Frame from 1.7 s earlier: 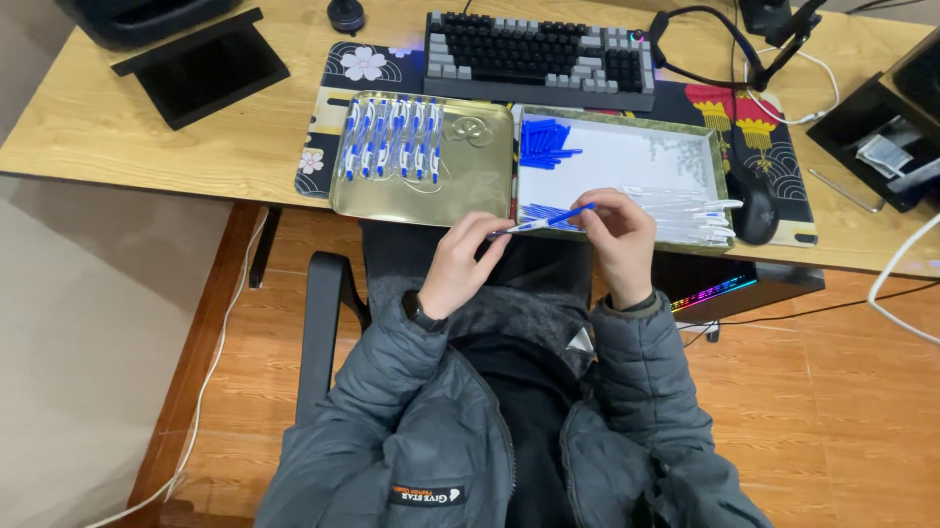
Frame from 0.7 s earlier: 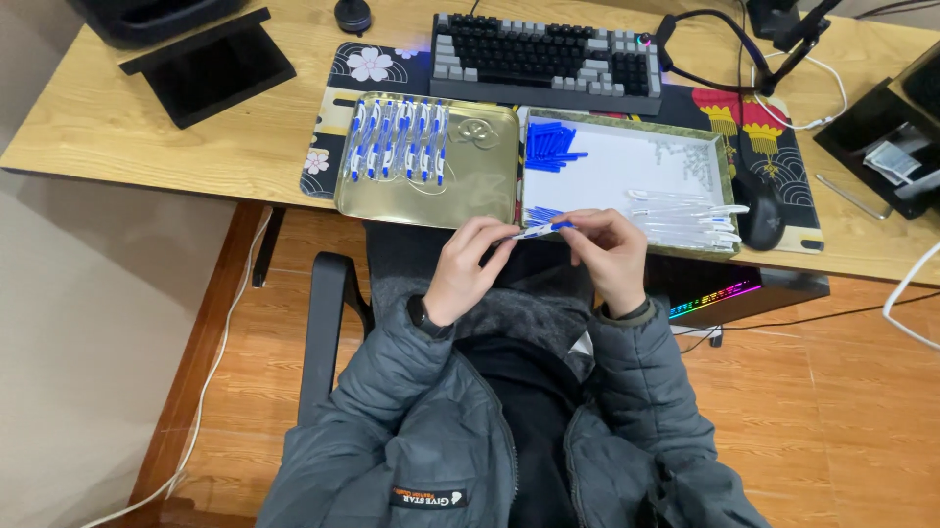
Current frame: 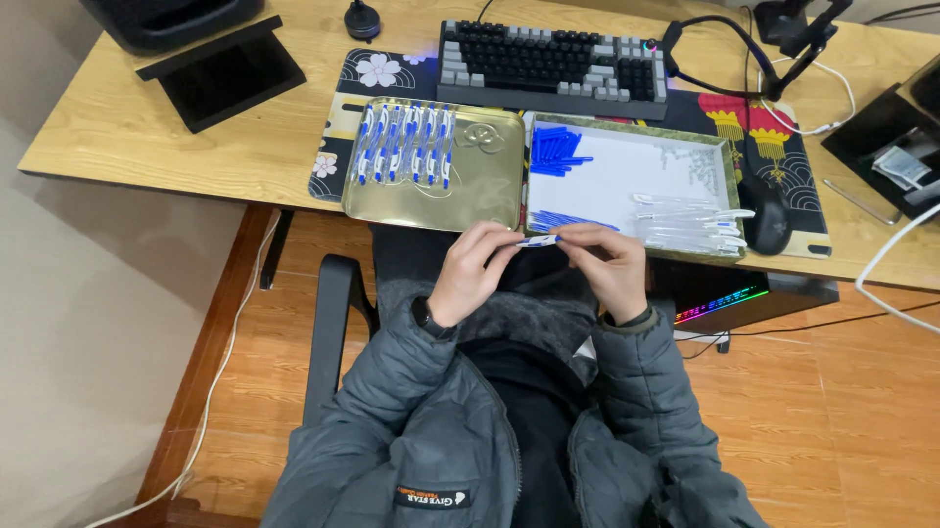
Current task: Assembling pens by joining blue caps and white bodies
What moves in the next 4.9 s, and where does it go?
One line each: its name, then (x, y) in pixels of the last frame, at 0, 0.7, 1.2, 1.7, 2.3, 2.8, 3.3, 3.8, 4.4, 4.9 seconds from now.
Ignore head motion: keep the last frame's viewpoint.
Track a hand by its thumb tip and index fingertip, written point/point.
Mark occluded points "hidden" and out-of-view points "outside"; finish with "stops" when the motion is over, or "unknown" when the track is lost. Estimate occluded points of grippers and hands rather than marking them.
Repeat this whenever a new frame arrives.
white and clear pen body: (529, 242) (528, 236) (520, 227) (522, 232) (525, 230) (488, 182) (487, 158) (456, 126) (458, 124) hidden
blue pen cap: (558, 239) (554, 232) (543, 216) (550, 226) (551, 220) (516, 160) hidden hidden hidden hidden
left hand: (515, 244)/(523, 236) (516, 242)/(523, 233) (509, 235)/(516, 225) (511, 239)/(517, 229) (514, 239)/(522, 225) (472, 198)/(484, 177) (483, 172)/(484, 168) (460, 144)/(458, 141) (462, 137)/(458, 138) (476, 159)/(477, 139)
right hand: (554, 245)/(559, 237) (559, 243)/(556, 228) (577, 244)/(570, 221) (562, 251)/(555, 223) (557, 256)/(556, 219) (551, 259)/(539, 239) (530, 275)/(510, 268) (531, 275)/(513, 269) (529, 276)/(510, 270) (597, 241)/(586, 215)

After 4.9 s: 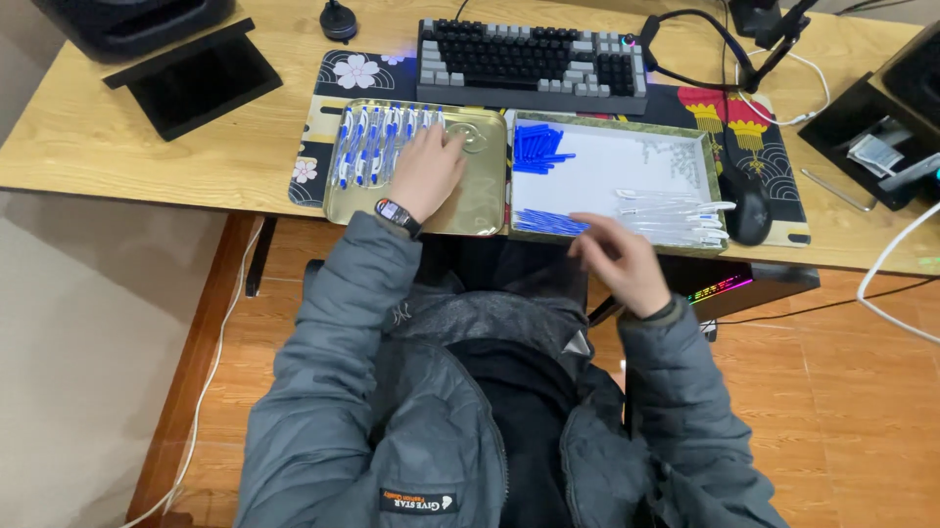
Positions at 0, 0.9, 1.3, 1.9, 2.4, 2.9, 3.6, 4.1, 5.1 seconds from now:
white and clear pen body: hidden (656, 153) (536, 249) (534, 239) (538, 242) (525, 244) (534, 261) (529, 248) (501, 226)
left hand: (459, 161)/(460, 141) (510, 253)/(523, 246) (534, 270)/(537, 258) (529, 267)/(534, 255) (530, 271)/(536, 261) (524, 274)/(529, 249) (521, 268)/(531, 255) (511, 258)/(526, 241) (494, 244)/(500, 224)
right hand: (582, 240)/(570, 215) (661, 161)/(660, 152) (539, 260)/(537, 254) (666, 161)/(668, 162) (672, 165)/(672, 164) (659, 164)/(662, 144) (556, 248)/(554, 240) (554, 246)/(550, 237) (553, 218)/(555, 213)

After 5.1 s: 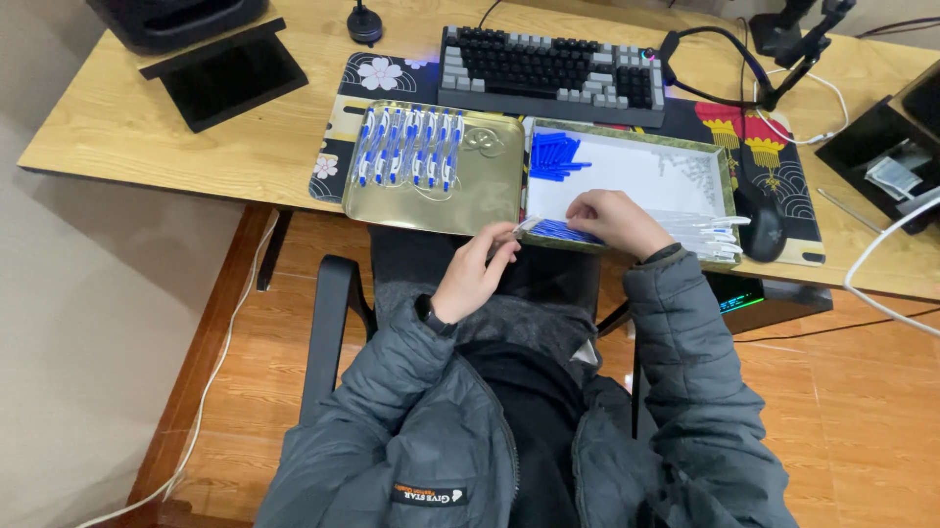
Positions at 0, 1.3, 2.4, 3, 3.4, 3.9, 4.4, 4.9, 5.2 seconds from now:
white and clear pen body: (519, 229) (511, 246) (535, 268) (522, 256) (522, 255) (509, 245) (511, 247) (520, 255) (522, 254)
thin blue ink refill: hidden (543, 246) (563, 242) (603, 203) (591, 223) hidden hidden hidden hidden
left hand: (511, 246)/(518, 227) (517, 252)/(518, 236) (540, 279)/(540, 263) (528, 260)/(544, 236) (528, 261)/(543, 237) (516, 251)/(523, 230) (519, 254)/(527, 234) (527, 259)/(536, 236) (529, 260)/(539, 237)
right hand: (569, 224)/(571, 219) (550, 245)/(542, 239) (584, 217)/(595, 197) (573, 228)/(567, 222) (561, 235)/(558, 233) (691, 207)/(662, 206) outside outside (852, 503)/(853, 498)

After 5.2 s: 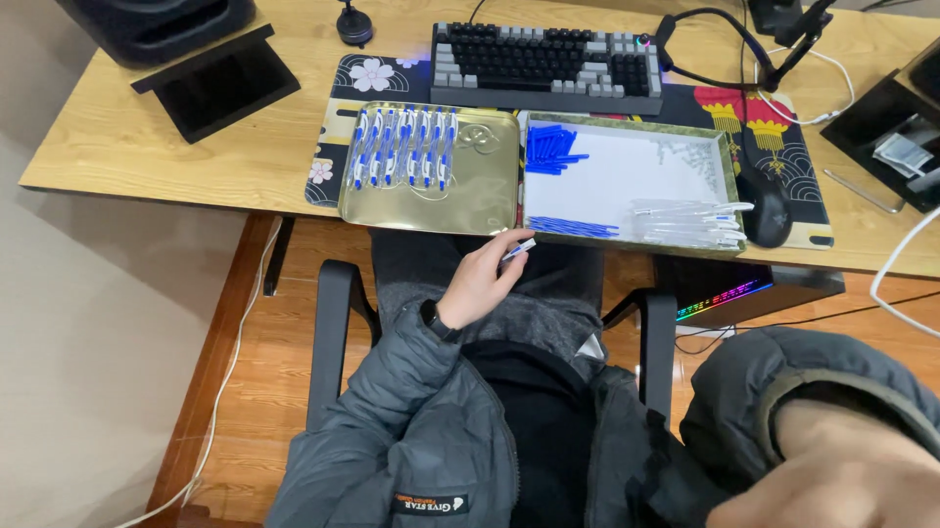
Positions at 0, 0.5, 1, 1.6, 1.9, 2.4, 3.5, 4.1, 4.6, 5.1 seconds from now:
white and clear pen body: (515, 251) (491, 237) (505, 246) (484, 243) (490, 249) (496, 251) (501, 256) (500, 257) (509, 266) (517, 274)
blue pen cap: hidden (568, 156) (574, 161) (528, 237) (532, 244) (533, 245) (532, 245) (528, 246) (529, 264) (522, 242)
left hand: (523, 257)/(532, 233) (504, 239)/(511, 220) (514, 249)/(523, 229) (501, 241)/(504, 230) (507, 250)/(511, 241) (511, 252)/(514, 244) (517, 255)/(521, 244) (517, 255)/(521, 244) (524, 265)/(536, 243) (530, 275)/(544, 258)
right hand: (838, 506)/(844, 497) (587, 130)/(587, 131) (593, 160)/(590, 153) (551, 243)/(551, 231) (551, 251)/(554, 244) (557, 247)/(554, 240) (550, 248)/(543, 241) (543, 247)/(536, 242) (536, 267)/(531, 258) (535, 284)/(536, 268)

